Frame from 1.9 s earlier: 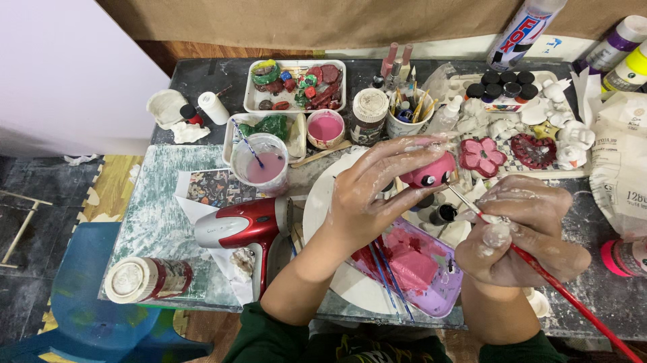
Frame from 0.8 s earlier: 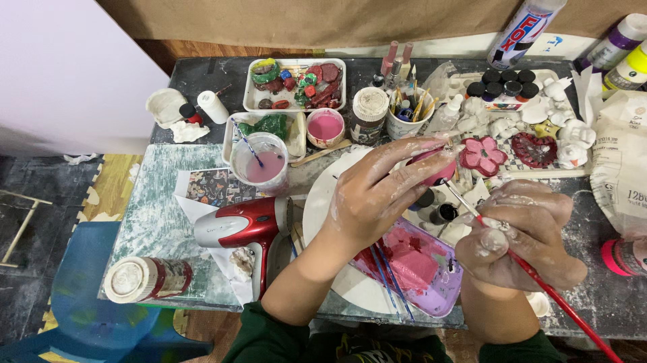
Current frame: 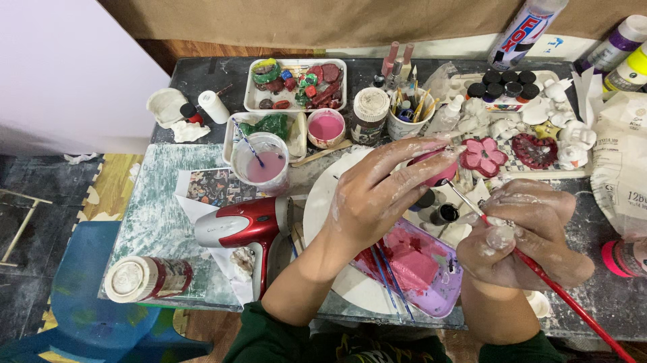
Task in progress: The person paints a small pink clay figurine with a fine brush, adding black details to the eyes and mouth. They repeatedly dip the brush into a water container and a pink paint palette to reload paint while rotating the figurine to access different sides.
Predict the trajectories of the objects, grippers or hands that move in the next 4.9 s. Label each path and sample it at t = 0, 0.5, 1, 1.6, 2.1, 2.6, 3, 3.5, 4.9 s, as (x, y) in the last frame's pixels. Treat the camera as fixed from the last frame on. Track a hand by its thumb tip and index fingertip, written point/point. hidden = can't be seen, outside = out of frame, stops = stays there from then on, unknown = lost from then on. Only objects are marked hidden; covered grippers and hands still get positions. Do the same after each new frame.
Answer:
red-handled fine paintbrush: (537, 269) (536, 267) (532, 267) (532, 268) (532, 266) (538, 265) (540, 265) (547, 268) (554, 264)
right hand: (498, 220)/(529, 230) (501, 219)/(528, 231) (494, 219)/(524, 229) (492, 221)/(524, 231) (494, 219)/(524, 229) (501, 221)/(531, 230) (503, 221)/(531, 228) (513, 225)/(540, 231) (513, 234)/(545, 229)

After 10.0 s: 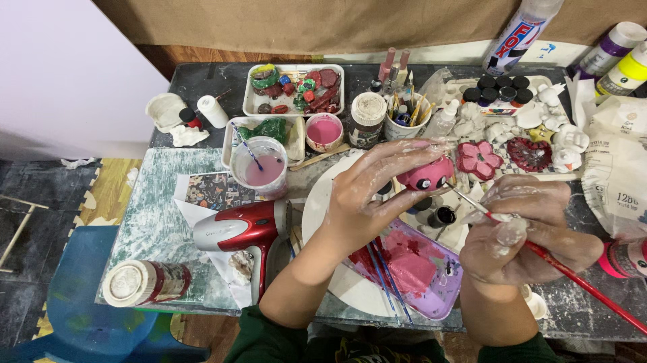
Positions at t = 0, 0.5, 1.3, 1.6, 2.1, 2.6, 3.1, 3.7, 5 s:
pink clay figurine: (427, 174) (427, 173) (405, 193) (338, 234) (316, 255) (308, 250) (306, 246) (296, 246) (206, 304)
red-handled fine paintbrush: (547, 256) (554, 252) (614, 260) (570, 271) (396, 143) (305, 122) (294, 124) (288, 120) (261, 248)
left hand: (427, 193)/(432, 153) (430, 196)/(432, 150) (415, 217)/(406, 169) (356, 250)/(337, 210) (332, 269)/(310, 235) (324, 263)/(303, 229) (321, 259)/(300, 226) (311, 259)/(290, 227) (226, 298)/(194, 273)
right hand: (505, 223)/(538, 226) (521, 231)/(551, 224) (626, 272)/(605, 258) (566, 262)/(564, 268) (364, 155)/(369, 164) (300, 136)/(306, 130) (290, 139)/(299, 130) (284, 133)/(300, 122) (247, 257)/(261, 246)

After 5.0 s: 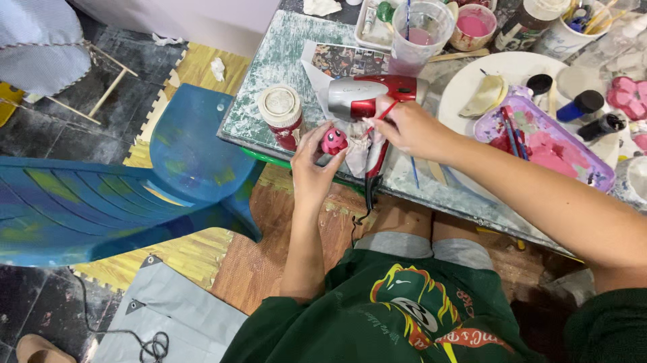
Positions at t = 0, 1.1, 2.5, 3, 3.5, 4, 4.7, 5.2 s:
pink clay figurine: (334, 141) (542, 123) (583, 109) (582, 109) (606, 96) outside outside outside
red-handled fine paintbrush: (383, 114) outside outside outside outside outside outside outside
left hand: (351, 142)/(334, 107) (545, 142)/(552, 98) (581, 130)/(599, 85) (577, 131)/(600, 85) (598, 121)/(628, 71) outside outside outside
right hand: (369, 118)/(382, 114) outside (627, 174)/(638, 175) outside (630, 179)/(639, 177) outside outside outside

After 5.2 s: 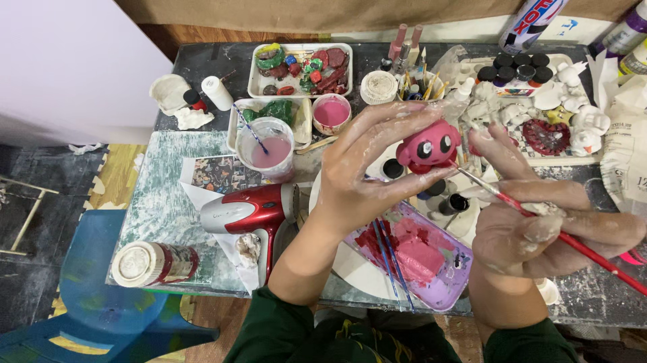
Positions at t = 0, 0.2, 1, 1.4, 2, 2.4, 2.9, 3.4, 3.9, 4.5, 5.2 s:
pink clay figurine: (430, 145) (430, 149) (432, 150) (432, 151) (434, 150) (431, 150) (432, 148) (432, 151) (433, 148) (441, 154) (441, 153)
red-handled fine paintbrush: (553, 231) (548, 237) (547, 243) (547, 244) (549, 244) (548, 243) (555, 240) (562, 235) (555, 255) (552, 235) (549, 241)
left hand: (446, 171)/(430, 114) (447, 174)/(434, 116) (442, 177)/(434, 116) (440, 177)/(432, 121) (437, 178)/(434, 120) (437, 178)/(434, 119) (438, 173)/(434, 116) (441, 174)/(436, 119) (444, 171)/(438, 115) (444, 176)/(448, 127) (442, 177)/(450, 125)
right hand: (550, 225)/(555, 189) (535, 226)/(548, 205) (521, 224)/(547, 197) (516, 219)/(566, 210) (510, 208)/(556, 206) (524, 219)/(558, 215) (524, 211)/(558, 199) (547, 211)/(586, 191) (538, 232)/(577, 209) (536, 222)/(575, 202) (533, 227)/(573, 207)

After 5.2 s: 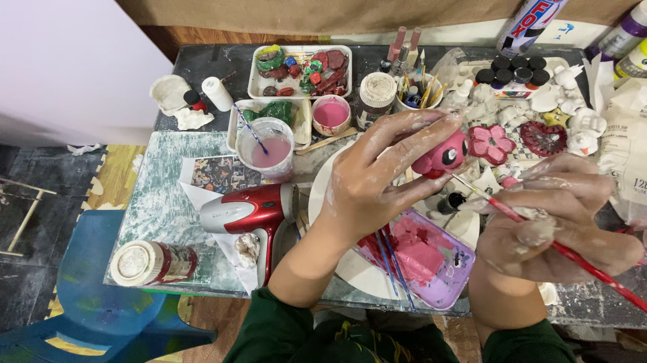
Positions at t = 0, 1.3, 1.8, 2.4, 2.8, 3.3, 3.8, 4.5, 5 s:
red-handled fine paintbrush: (549, 240) (560, 241) (555, 240) (544, 250) (546, 248) (555, 245) (560, 246) (555, 248) (568, 243)
right hand: (534, 227)/(573, 206) (538, 221)/(601, 206) (539, 223)/(611, 217) (513, 216)/(558, 219) (509, 216)/(568, 217) (522, 216)/(560, 215) (540, 222)/(620, 214) (534, 224)/(578, 223) (584, 237)/(577, 222)

